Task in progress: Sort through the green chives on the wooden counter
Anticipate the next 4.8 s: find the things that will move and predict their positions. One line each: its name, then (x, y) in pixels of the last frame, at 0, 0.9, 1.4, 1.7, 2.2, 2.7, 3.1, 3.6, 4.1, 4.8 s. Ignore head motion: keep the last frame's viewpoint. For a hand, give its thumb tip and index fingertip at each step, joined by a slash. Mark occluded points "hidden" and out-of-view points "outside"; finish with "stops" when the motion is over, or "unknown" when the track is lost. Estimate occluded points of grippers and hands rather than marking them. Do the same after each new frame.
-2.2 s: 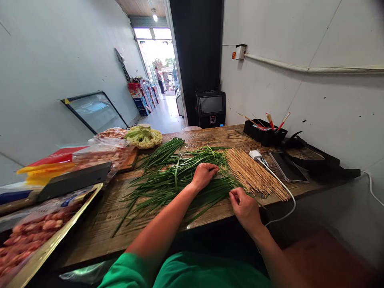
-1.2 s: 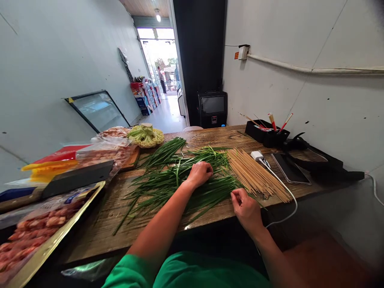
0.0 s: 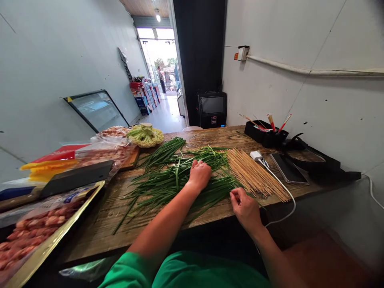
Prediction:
green chives threaded on a bamboo skewer: (214, 191) (213, 191) (213, 191) (212, 191) (215, 192) (215, 189) (212, 150) (209, 91) (185, 112) (209, 189)
pile of loose green chives: (172, 178) (172, 178) (172, 178) (172, 178) (172, 178) (172, 178) (172, 178) (180, 175) (174, 175) (174, 172)
left hand: (207, 172)/(208, 176) (218, 169)/(220, 170) (218, 171)/(221, 170) (217, 173)/(222, 175) (212, 180)/(212, 181) (219, 168)/(221, 168) (204, 176)/(204, 170) (179, 175)/(184, 167) (215, 194)/(219, 184) (193, 178)/(199, 177)
right hand: (232, 193)/(231, 195) (231, 194)/(230, 195) (232, 193)/(231, 195) (232, 194)/(231, 195) (233, 196)/(232, 197) (235, 193)/(234, 194) (233, 143)/(232, 145) (227, 79)/(232, 83) (219, 100)/(223, 106) (236, 187)/(235, 187)

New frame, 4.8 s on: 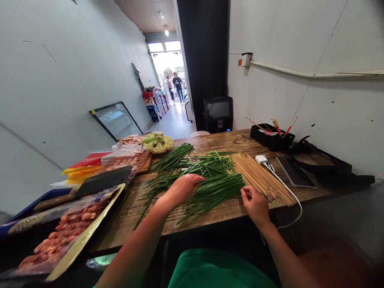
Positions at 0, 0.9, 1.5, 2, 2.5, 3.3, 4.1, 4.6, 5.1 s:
left hand: (200, 181)/(205, 180) (217, 177)/(217, 176) (221, 170)/(222, 172) (225, 169)/(226, 170) (224, 168)/(226, 169) (221, 168)/(222, 170) (223, 169)/(225, 169) stops

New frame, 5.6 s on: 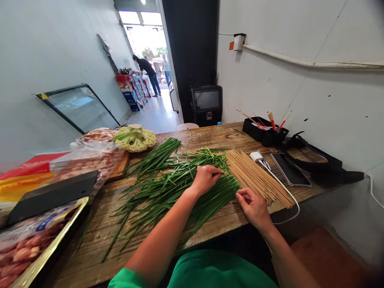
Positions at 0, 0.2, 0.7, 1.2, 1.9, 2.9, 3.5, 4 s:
left hand: (220, 175)/(224, 174) (220, 176)/(224, 177) (214, 175)/(215, 177) (217, 172)/(221, 169) stops

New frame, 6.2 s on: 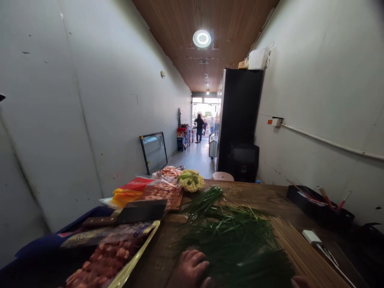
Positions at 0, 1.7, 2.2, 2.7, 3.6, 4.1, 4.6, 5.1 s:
green chives threaded on a bamboo skewer: hidden hidden (256, 265) (263, 263) (238, 278) (240, 284) (237, 282) (239, 285)
pile of loose green chives: (225, 230) (225, 230) (225, 230) (225, 230) (225, 230) (229, 222) (228, 221) (230, 229)
left hand: (208, 280)/(210, 266) (203, 279)/(208, 274) (227, 284)/(220, 237) outside/(251, 247) (220, 248)/(218, 242) (225, 233)/(228, 216) (220, 228)/(225, 214) (231, 232)/(227, 229)

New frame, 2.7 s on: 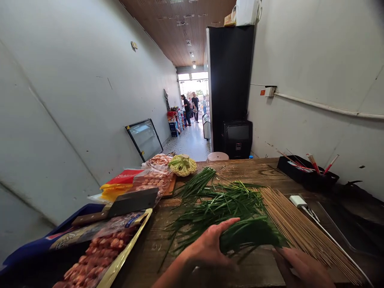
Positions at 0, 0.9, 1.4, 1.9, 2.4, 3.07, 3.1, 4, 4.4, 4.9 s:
green chives threaded on a bamboo skewer: (249, 233) (229, 245) (230, 250) (228, 248) (229, 250) (230, 252) (230, 252) (229, 220) (232, 220) (231, 206)
pile of loose green chives: (213, 208) (213, 208) (219, 199) (218, 198) (220, 205) (218, 200) (218, 200) (208, 202) stops
left hand: (237, 274)/(239, 220) (210, 224)/(209, 218) (218, 208)/(220, 192) (213, 204)/(217, 191) (222, 207)/(219, 205) (215, 215)/(215, 196) (214, 215)/(215, 195) (229, 190)/(231, 193) (230, 190)/(232, 189) (230, 192)/(232, 192)
right hand: (271, 254)/(267, 258) (267, 260)/(262, 253) (268, 261)/(263, 255) (267, 260)/(264, 255) (269, 261)/(265, 257) (269, 262)/(265, 258) (269, 262)/(265, 258) (249, 215)/(248, 218) (254, 218)/(252, 220) (248, 206)/(245, 208)

